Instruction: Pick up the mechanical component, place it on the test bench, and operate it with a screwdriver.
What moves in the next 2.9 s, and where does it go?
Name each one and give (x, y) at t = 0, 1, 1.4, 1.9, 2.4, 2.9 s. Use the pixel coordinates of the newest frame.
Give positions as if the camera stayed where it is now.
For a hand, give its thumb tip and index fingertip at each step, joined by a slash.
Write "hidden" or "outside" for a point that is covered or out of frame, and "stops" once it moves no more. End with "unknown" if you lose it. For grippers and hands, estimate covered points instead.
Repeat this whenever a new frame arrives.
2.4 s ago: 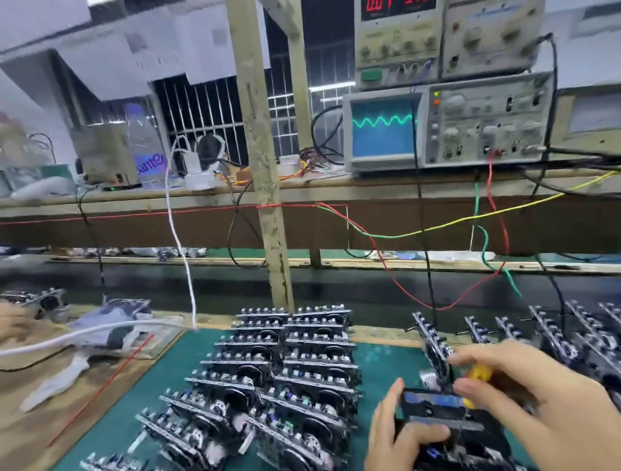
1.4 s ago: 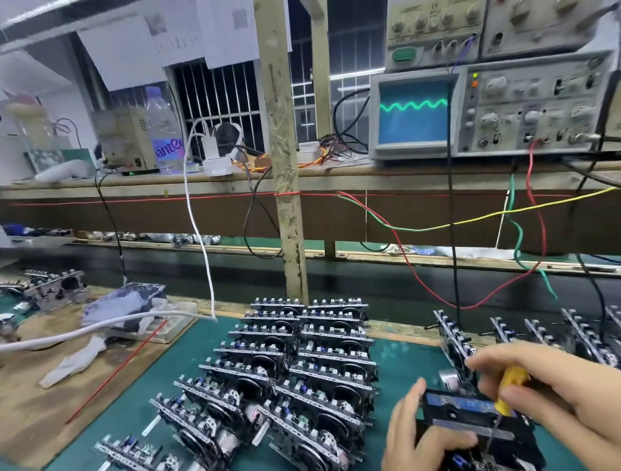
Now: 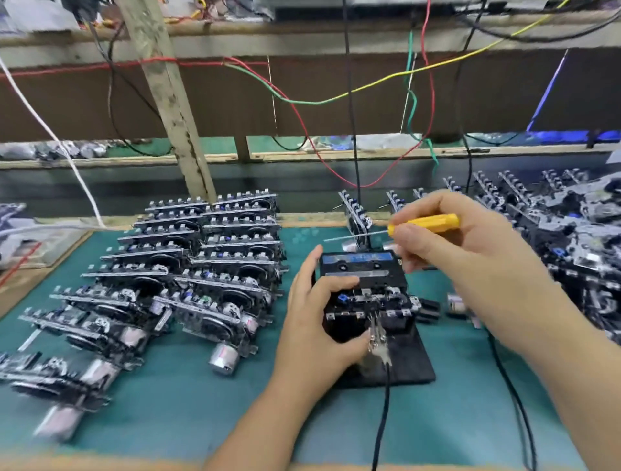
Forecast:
yellow-handled screwdriver: (396, 230) (390, 242) (389, 243) (379, 240) (381, 244) (376, 242)
cassette deck mechanism with black tape: (367, 291) (366, 288) (365, 288) (362, 294) (355, 280) (365, 289)
left hand: (377, 331)/(361, 282) (374, 331)/(361, 285) (373, 331)/(361, 284) (377, 323)/(359, 278) (345, 311)/(329, 247) (382, 328)/(362, 277)
right hand: (389, 224)/(395, 234) (381, 237)/(391, 221) (380, 238)/(391, 225) (366, 245)/(369, 217) (375, 236)/(370, 217) (366, 223)/(342, 215)

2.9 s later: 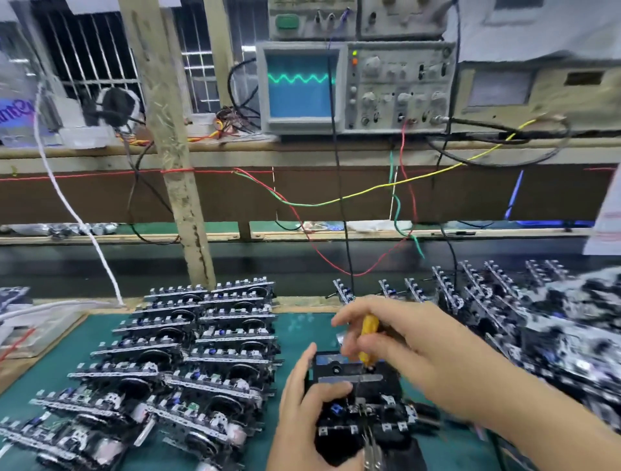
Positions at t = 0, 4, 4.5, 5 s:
yellow-handled screwdriver: (366, 354) hidden hidden (466, 464)
cassette deck mechanism with black tape: (359, 398) (366, 409) stops
metal test clip connector with black cable: (372, 454) hidden hidden outside

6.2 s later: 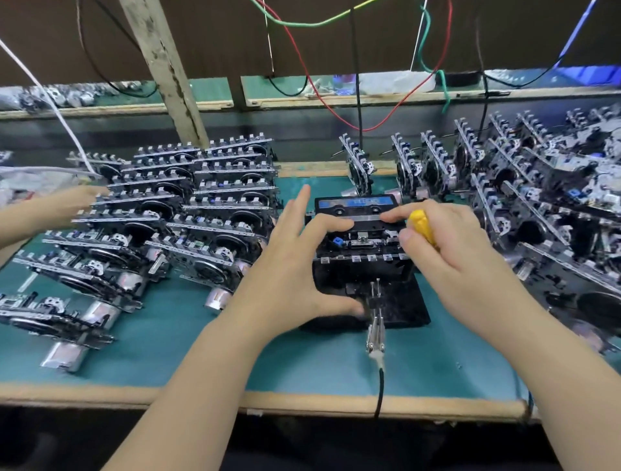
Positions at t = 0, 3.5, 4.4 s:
yellow-handled screwdriver: (421, 231) (371, 168) (359, 171)
cassette deck mechanism with black tape: (359, 235) (355, 219) (361, 232)
metal test clip connector with black cable: (376, 335) hidden (372, 279)
left hand: (369, 314)/(358, 226) (343, 229)/(328, 182) (390, 281)/(355, 229)
right hand: (404, 228)/(384, 230) (358, 159)/(336, 135) (336, 156)/(334, 145)

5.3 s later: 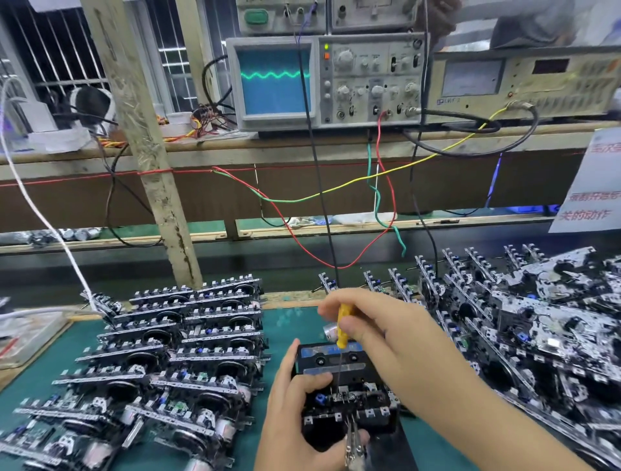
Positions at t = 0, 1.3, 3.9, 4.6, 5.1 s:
yellow-handled screwdriver: (343, 342) (329, 334) (412, 408) (486, 399) (499, 392)
cassette deck mechanism with black tape: (343, 387) (339, 389) (356, 389) (356, 387) (330, 405)
metal test clip connector with black cable: (354, 448) (354, 450) (373, 454) outside outside
left hand: (374, 447)/(339, 383) (375, 446)/(337, 384) (338, 376)/(358, 325) (396, 427)/(373, 326) (311, 355)/(361, 347)
right hand: (339, 319)/(318, 313) (311, 324)/(301, 314) (391, 415)/(401, 411) (488, 390)/(485, 392) (531, 390)/(508, 379)

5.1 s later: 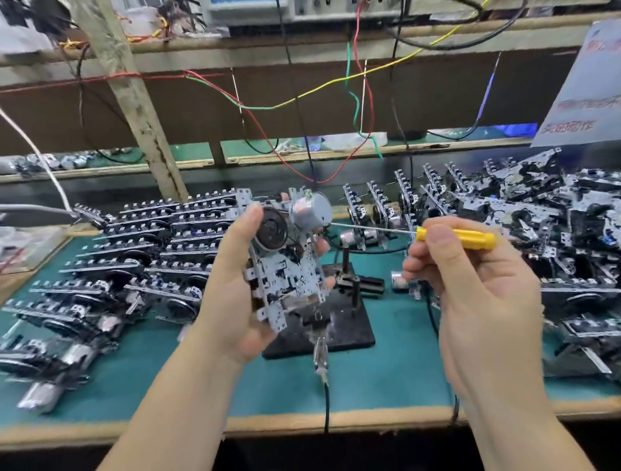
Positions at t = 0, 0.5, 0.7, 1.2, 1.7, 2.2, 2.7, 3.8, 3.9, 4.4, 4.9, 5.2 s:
yellow-handled screwdriver: (419, 233) (383, 248) (379, 248) (382, 242) (386, 245) (387, 242) (388, 244) (383, 246) (383, 245) (458, 236) (427, 277) (361, 262)
cassette deck mechanism with black tape: (284, 257) (253, 284) (255, 276) (256, 285) (266, 290) (262, 288) (262, 291) (259, 294) (260, 293) (307, 225) (323, 273) (316, 264)
left hand: (265, 212)/(316, 218) (242, 251)/(282, 231) (282, 276)/(260, 223) (261, 265)/(283, 237) (255, 255)/(297, 245) (262, 269)/(296, 247) (268, 262)/(298, 246) (245, 260)/(292, 248) (245, 258)/(293, 247) (344, 251)/(317, 175) (346, 295)/(340, 225) (338, 285)/(324, 214)
right hand: (441, 226)/(429, 225) (397, 240)/(388, 242) (392, 246)/(384, 245) (392, 238)/(386, 235) (399, 238)/(386, 235) (407, 224)/(388, 232) (403, 228)/(411, 227) (396, 236)/(403, 228) (395, 235)/(401, 230) (467, 227)/(470, 225) (429, 248)/(408, 262) (348, 262)/(334, 249)

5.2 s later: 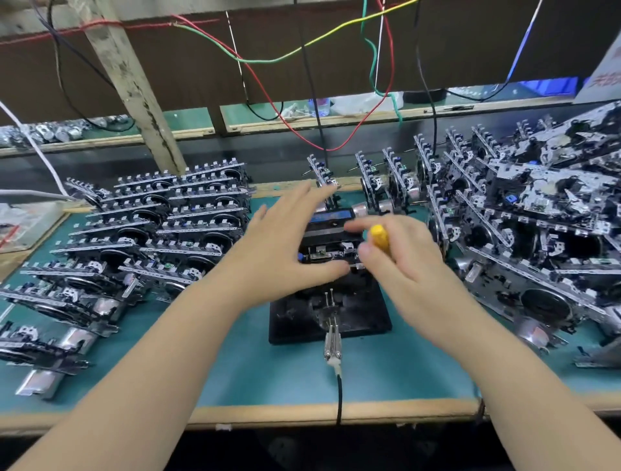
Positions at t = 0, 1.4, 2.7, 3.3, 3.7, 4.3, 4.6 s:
yellow-handled screwdriver: (379, 241) (372, 256) (373, 258) (375, 257) stops
metal test clip connector with black cable: (333, 347) (326, 291) stops
left hand: (352, 266)/(337, 186) (341, 291)/(327, 238) (345, 295)/(324, 244) stops
right hand: (365, 240)/(348, 226) (342, 276)/(351, 254) (348, 271)/(362, 265) (347, 271)/(353, 256) (348, 270)/(349, 240) (347, 271)/(353, 252) (348, 272)/(352, 253)

